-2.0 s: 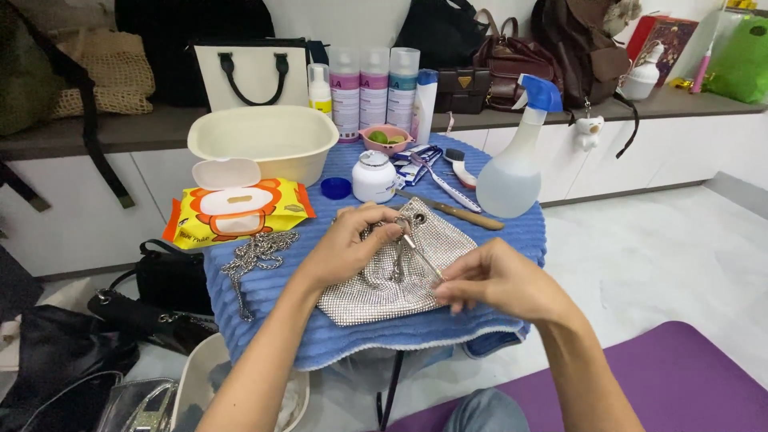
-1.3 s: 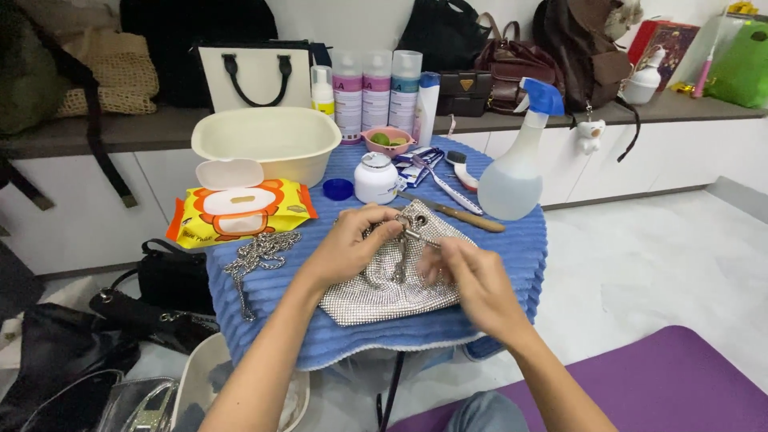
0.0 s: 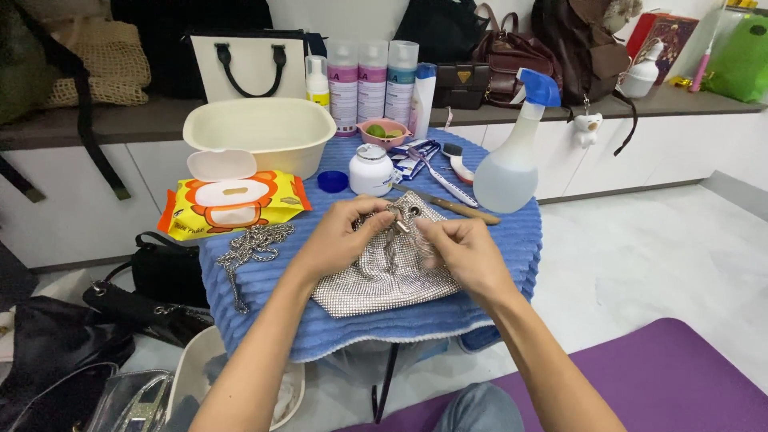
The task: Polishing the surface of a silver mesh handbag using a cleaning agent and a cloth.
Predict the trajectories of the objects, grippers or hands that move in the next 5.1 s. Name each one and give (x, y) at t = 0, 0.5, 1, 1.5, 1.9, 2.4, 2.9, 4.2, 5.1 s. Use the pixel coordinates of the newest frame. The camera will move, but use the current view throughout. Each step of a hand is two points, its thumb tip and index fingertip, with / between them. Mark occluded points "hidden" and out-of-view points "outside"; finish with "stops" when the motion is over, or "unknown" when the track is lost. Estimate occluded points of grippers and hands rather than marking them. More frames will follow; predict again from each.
right hand: (422, 229)/(415, 242) (395, 240)/(386, 253) (407, 270)/(402, 264) (406, 278)/(404, 270) (410, 270)/(403, 261) (394, 256)/(405, 244) (421, 262)/(414, 248) (374, 118)/(376, 139) (395, 244)/(408, 222)

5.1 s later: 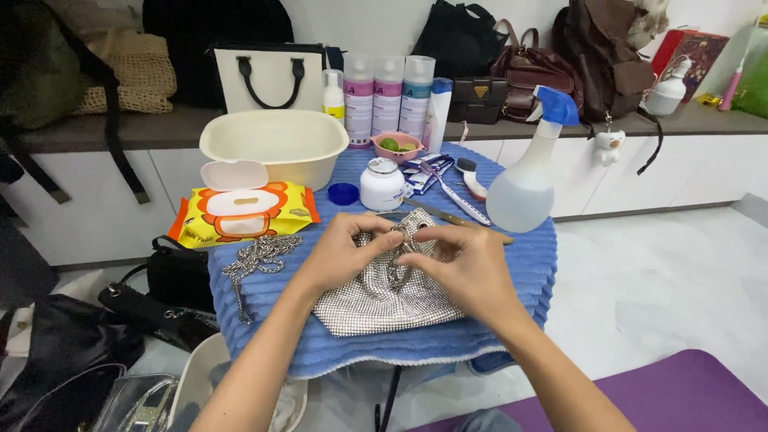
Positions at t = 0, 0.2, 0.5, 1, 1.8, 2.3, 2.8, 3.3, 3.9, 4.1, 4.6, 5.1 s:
left hand: (403, 237)/(406, 234) (401, 235)/(406, 234) (401, 236)/(406, 235) (400, 238)/(407, 235) (403, 251)/(410, 235) (411, 245)/(412, 246) (409, 241)/(404, 253) (398, 234)/(389, 256) (398, 228)/(399, 243) (396, 224)/(398, 240) (395, 224)/(395, 240) (392, 223)/(390, 242)
right hand: (401, 260)/(415, 238) (398, 251)/(403, 240) (401, 260)/(400, 245) (408, 248)/(407, 234) (408, 238)/(401, 244) (417, 227)/(405, 244) (411, 244)/(409, 213) (420, 236)/(412, 241) (440, 228)/(421, 231) (437, 241)/(434, 254) (403, 242)/(394, 249) (428, 216)/(402, 236)

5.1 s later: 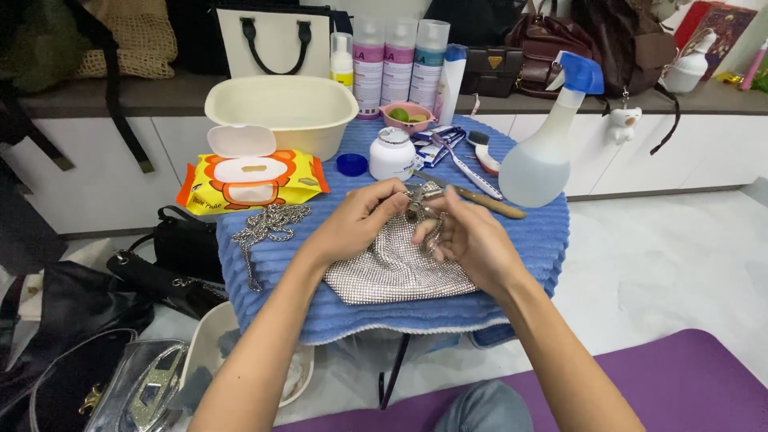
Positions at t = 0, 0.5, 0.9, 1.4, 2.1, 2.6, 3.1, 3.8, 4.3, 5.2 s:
left hand: (409, 194)/(405, 214) (414, 195)/(410, 217) (407, 192)/(406, 215) (402, 190)/(405, 209) (398, 187)/(399, 209) (398, 188)/(400, 210) (395, 186)/(401, 208) (392, 184)/(396, 208) (389, 184)/(397, 204) (412, 213)/(422, 207)
right hand: (446, 188)/(416, 208) (432, 201)/(436, 241) (444, 208)/(443, 248) (444, 244)/(431, 236) (446, 260)/(448, 261) (393, 227)/(393, 220) (416, 252)/(412, 263) (438, 241)/(426, 252) (397, 246)/(407, 223) (454, 240)/(466, 211)

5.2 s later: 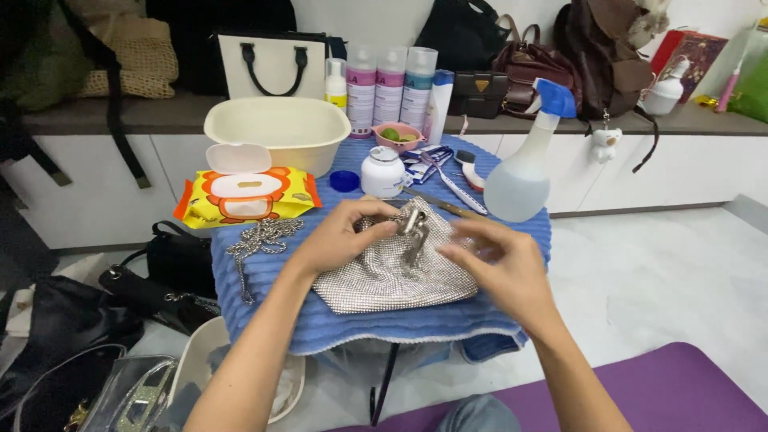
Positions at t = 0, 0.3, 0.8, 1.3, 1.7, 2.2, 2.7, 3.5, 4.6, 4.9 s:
left hand: (400, 226)/(410, 220) (400, 237)/(413, 224) (397, 248)/(394, 251) (404, 244)/(390, 234) (349, 241)/(363, 231) (361, 245)/(364, 242) (357, 238)/(359, 231) (355, 218)/(359, 209) (342, 198)/(349, 192) (342, 199)/(347, 192)
right hand: (440, 250)/(451, 224) (399, 247)/(408, 227) (415, 264)/(410, 270) (416, 203)/(392, 219) (400, 155)/(399, 144) (373, 181)/(385, 172) (395, 190)/(392, 182) (367, 219)/(363, 211) (388, 225)/(379, 215) (347, 219)/(351, 212)

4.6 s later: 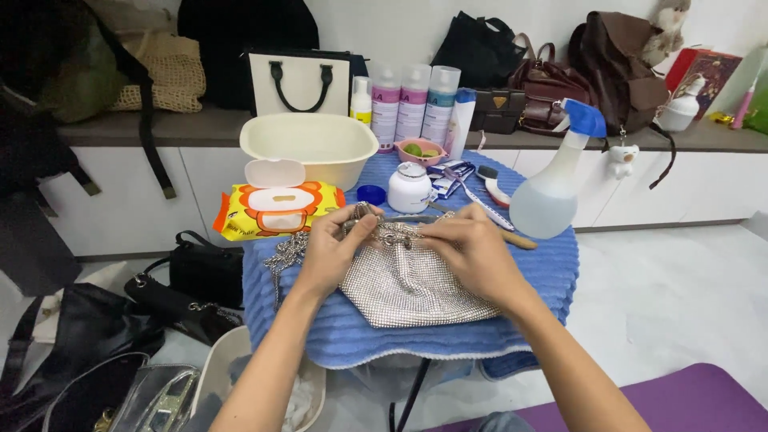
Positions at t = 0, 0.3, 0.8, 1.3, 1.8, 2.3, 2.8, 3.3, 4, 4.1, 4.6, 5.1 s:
left hand: (380, 217)/(385, 211) (380, 217)/(383, 211) (385, 225)/(393, 211) (396, 246)/(400, 230) (387, 243)/(386, 227) (372, 229)/(370, 213) (369, 227)/(368, 217) (372, 229)/(367, 219) (367, 222)/(364, 214) (368, 223)/(364, 214) (360, 214)/(360, 209) (361, 211)/(359, 207)
right hand: (424, 244)/(415, 234) (387, 238)/(390, 231) (384, 237)/(380, 243) (401, 249)/(383, 241) (435, 241)/(430, 233) (399, 223)/(392, 224) (389, 215)/(392, 230) (432, 241)/(427, 234) (384, 223)/(387, 216) (411, 232)/(411, 226) (407, 221)/(409, 223) (402, 232)/(397, 223)

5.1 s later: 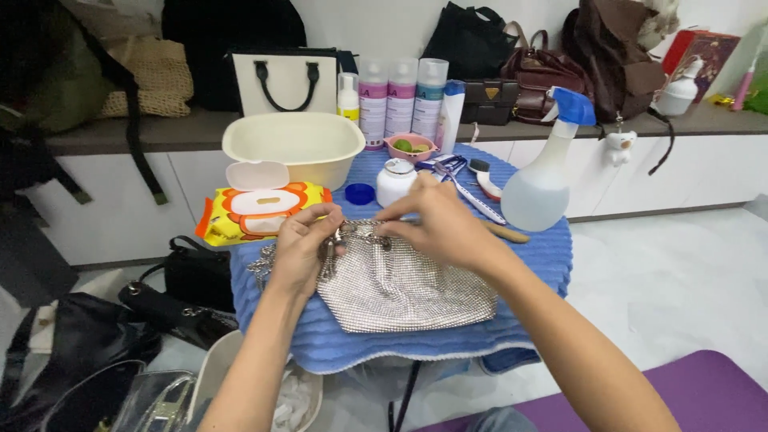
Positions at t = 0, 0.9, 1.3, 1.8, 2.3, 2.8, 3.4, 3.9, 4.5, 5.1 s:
left hand: (342, 212)/(341, 208) (395, 219)/(402, 207) (399, 236)/(433, 226) (450, 252)/(448, 247) (444, 255)/(442, 249) (442, 253)/(439, 251) (444, 257)/(440, 253) (442, 260)/(442, 253) (444, 271)/(439, 227) (453, 270)/(445, 261)
right hand: (382, 233)/(378, 224) (442, 248)/(439, 243) (460, 256)/(474, 251) (490, 224)/(487, 225) (394, 184)/(392, 184) (411, 172)/(414, 152) (402, 204)/(408, 179) (459, 223)/(460, 211) (432, 262)/(443, 266) (451, 256)/(442, 256)

